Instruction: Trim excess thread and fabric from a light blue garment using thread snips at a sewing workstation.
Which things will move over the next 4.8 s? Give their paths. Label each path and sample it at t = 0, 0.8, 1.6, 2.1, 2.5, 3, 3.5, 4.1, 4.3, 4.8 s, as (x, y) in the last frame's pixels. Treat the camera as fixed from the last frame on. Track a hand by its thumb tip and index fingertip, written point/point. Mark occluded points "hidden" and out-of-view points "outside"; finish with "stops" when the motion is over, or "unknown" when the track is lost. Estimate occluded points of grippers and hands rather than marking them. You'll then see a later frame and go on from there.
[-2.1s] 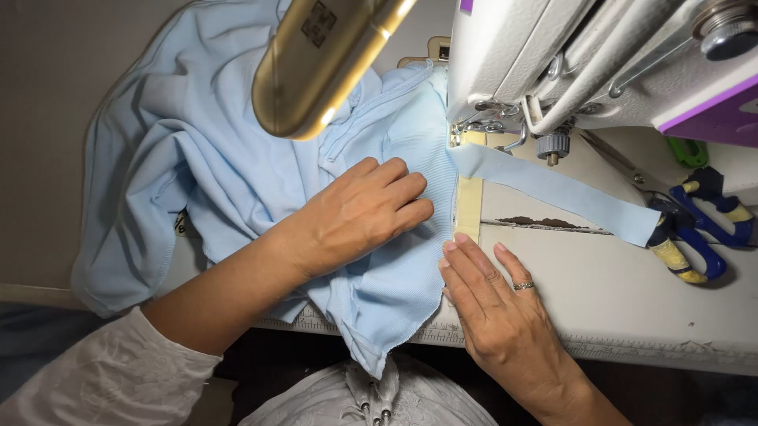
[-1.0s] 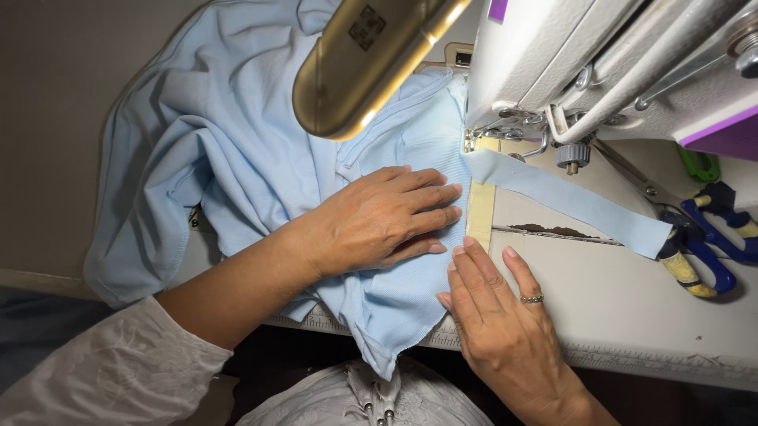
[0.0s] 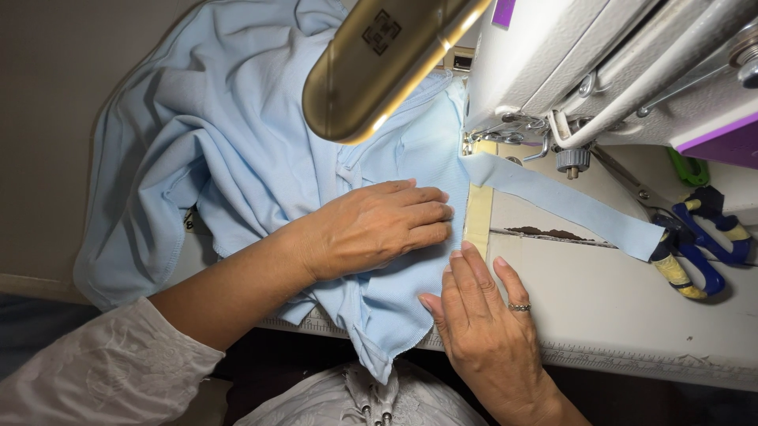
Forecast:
light blue fabric strip: (565, 201) (565, 201) (565, 201) (565, 201) (565, 201) (565, 201) (529, 192) (503, 257) (498, 256) (466, 272)
left hand: (430, 235)/(438, 234) (434, 232)/(435, 233) (435, 229)/(444, 231) (432, 230)/(444, 231) (443, 253)/(441, 236) (441, 269)/(441, 244) (444, 280)/(448, 242) (444, 281)/(450, 242) (444, 282)/(453, 241) (449, 280)/(437, 247)
right hand: (421, 293)/(446, 270) (415, 289)/(443, 267) (417, 289)/(445, 270) (418, 291)/(445, 270) (420, 290)/(446, 269) (427, 299)/(447, 276) (536, 208)/(542, 174) (510, 281)/(510, 247) (504, 302)/(497, 281) (461, 350)/(460, 332)

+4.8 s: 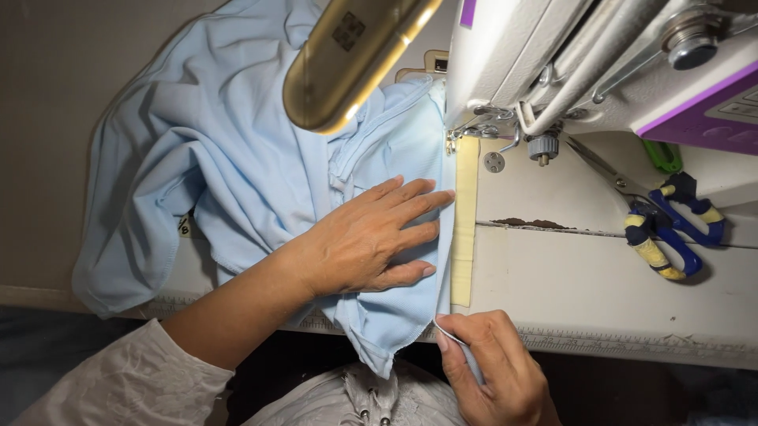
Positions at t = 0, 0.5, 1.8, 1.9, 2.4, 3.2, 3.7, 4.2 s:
light blue garment: (275, 178) (275, 173) (272, 160) (274, 158) (266, 152) (257, 155) (271, 155) (271, 158)
light blue fabric strip: (445, 260) (444, 249) (435, 252) (436, 245) (425, 225) (441, 225) (478, 239) (465, 246)
left hand: (432, 270)/(419, 239) (430, 266)/(421, 236) (423, 245)/(423, 209) (423, 238)/(410, 208) (424, 229)/(420, 201) (422, 234)/(427, 198) (423, 231)/(443, 192) (424, 230)/(441, 191)
right hand: (443, 337)/(442, 320) (439, 333)/(434, 319) (491, 195)/(456, 177) (487, 191)/(459, 173) (447, 225)/(449, 204) (459, 270)/(460, 253) (503, 285)/(505, 249) (489, 323)/(489, 292)

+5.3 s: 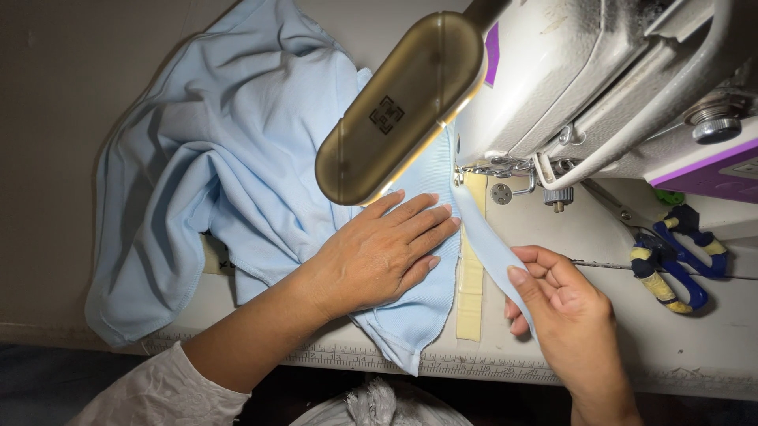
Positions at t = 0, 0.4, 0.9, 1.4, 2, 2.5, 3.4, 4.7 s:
light blue fabric strip: (494, 254) (453, 268) (456, 267) (454, 266) (451, 281) (448, 282) (461, 289) (521, 217)
left hand: (439, 259)/(455, 221) (435, 261)/(457, 215) (437, 260)/(451, 222) (436, 259)/(452, 222) (439, 265)/(456, 221) (434, 264)/(458, 224) (434, 266)/(454, 221) (431, 311)/(431, 318)
right hand: (512, 273)/(512, 256) (452, 314)/(455, 294) (450, 315)/(448, 292) (447, 315)/(445, 295) (459, 322)/(453, 299) (455, 330)/(450, 305) (492, 232)/(459, 215) (519, 285)/(518, 272)

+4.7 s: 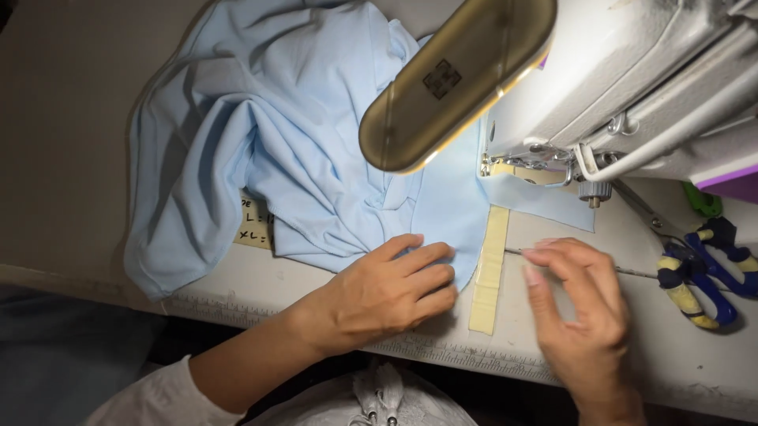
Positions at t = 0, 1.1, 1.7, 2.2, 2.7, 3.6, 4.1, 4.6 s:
light blue garment: (310, 154) (290, 175) (293, 164) (295, 158) (293, 160) (301, 151) (303, 168) (301, 156)
light blue fabric strip: (540, 199) (505, 188) (501, 183) (524, 188) (508, 187) (527, 188) (529, 196) (478, 224)
left hand: (443, 286)/(443, 292) (474, 295)/(462, 270) (478, 340)/(433, 330) (453, 227)/(453, 213) (446, 240)/(464, 207) (458, 241)/(473, 207) (460, 245)/(476, 207) (454, 247)/(472, 195)
right hand: (532, 266)/(532, 253) (489, 209)/(472, 194) (492, 198)/(471, 197) (501, 224)/(470, 200) (522, 196)/(519, 171) (563, 196)/(585, 165) (545, 210)/(568, 190) (468, 289)/(460, 278)

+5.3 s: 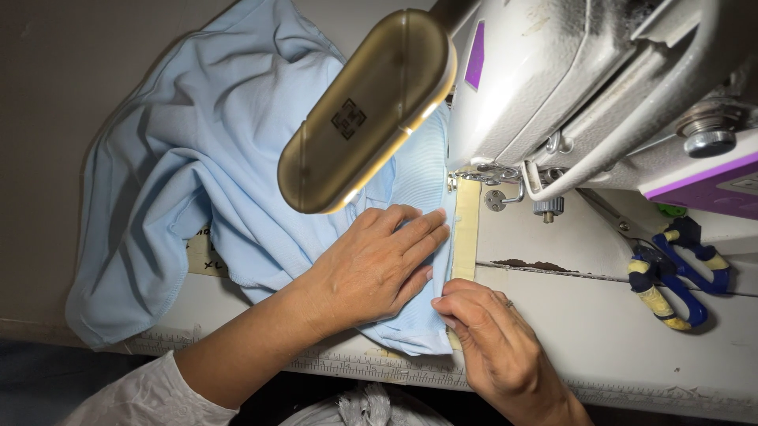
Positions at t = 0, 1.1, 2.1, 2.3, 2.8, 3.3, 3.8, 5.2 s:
light blue garment: (270, 189) (262, 188) (274, 168) (266, 172) (265, 175) (263, 181) stops
light blue fabric strip: (444, 251) (448, 268) (480, 202) stops
left hand: (433, 272)/(448, 230) (431, 262)/(447, 217) (422, 288)/(436, 278) (435, 233)/(431, 224) (427, 252)/(441, 243) (417, 318)/(422, 316) (442, 322)/(427, 308) (395, 224)/(443, 197)
right hand: (452, 315)/(444, 303) (479, 233)/(456, 212) (535, 215)/(557, 180) (486, 249)/(481, 239) (465, 233)/(456, 218) (485, 266)/(450, 251) (473, 334)/(437, 300) (480, 343)/(435, 295)

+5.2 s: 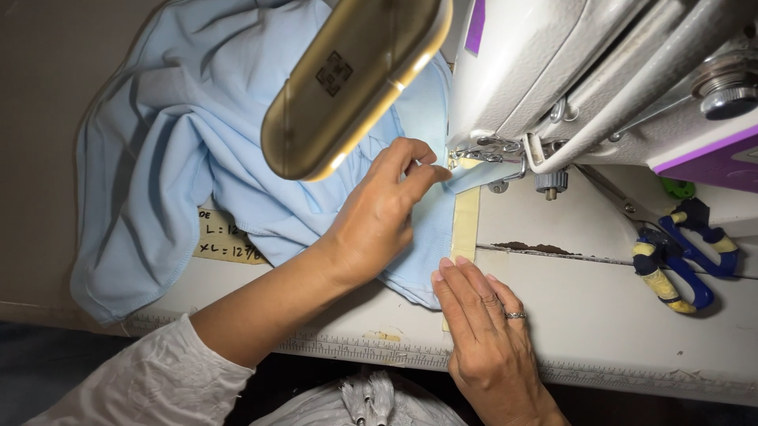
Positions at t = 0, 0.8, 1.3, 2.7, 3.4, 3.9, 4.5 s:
light blue garment: (261, 160) (264, 156) (272, 163) (269, 161) (281, 157) (277, 158) (272, 162)
light blue fabric strip: (486, 174) (486, 174) (486, 174) (453, 220) (462, 230) (460, 228) (450, 229)
left hand: (395, 202)/(446, 173) (433, 233)/(445, 207) (434, 255)/(455, 213) (430, 258)/(451, 231) (439, 265)/(456, 229) (439, 262)/(456, 230) (434, 262)/(454, 228)
right hand: (483, 323)/(437, 275) (482, 320)/(436, 274) (479, 317)/(438, 281) (477, 259)/(478, 251) (465, 280)/(453, 267) (448, 284)/(451, 274) (505, 227)/(463, 208)

